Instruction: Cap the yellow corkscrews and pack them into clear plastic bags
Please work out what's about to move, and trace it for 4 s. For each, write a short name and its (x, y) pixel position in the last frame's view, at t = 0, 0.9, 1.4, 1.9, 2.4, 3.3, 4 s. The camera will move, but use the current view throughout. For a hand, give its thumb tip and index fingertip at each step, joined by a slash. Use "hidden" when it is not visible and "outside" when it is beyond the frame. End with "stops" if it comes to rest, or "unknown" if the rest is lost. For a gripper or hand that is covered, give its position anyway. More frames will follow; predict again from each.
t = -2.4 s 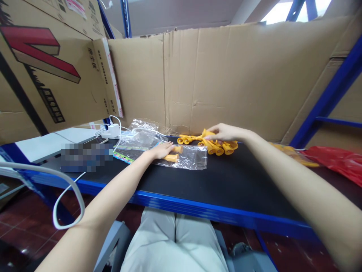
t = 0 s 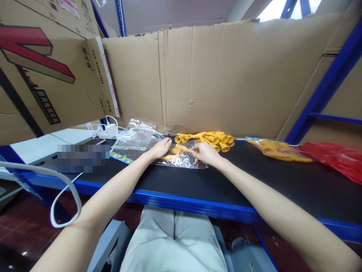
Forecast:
yellow corkscrew: (187, 138) (187, 138) (187, 138) (187, 138) (186, 138) (184, 138) (191, 126)
right hand: (192, 152)/(191, 152) (187, 148)/(189, 146) (193, 140)/(192, 140) (193, 136)/(187, 134) unknown

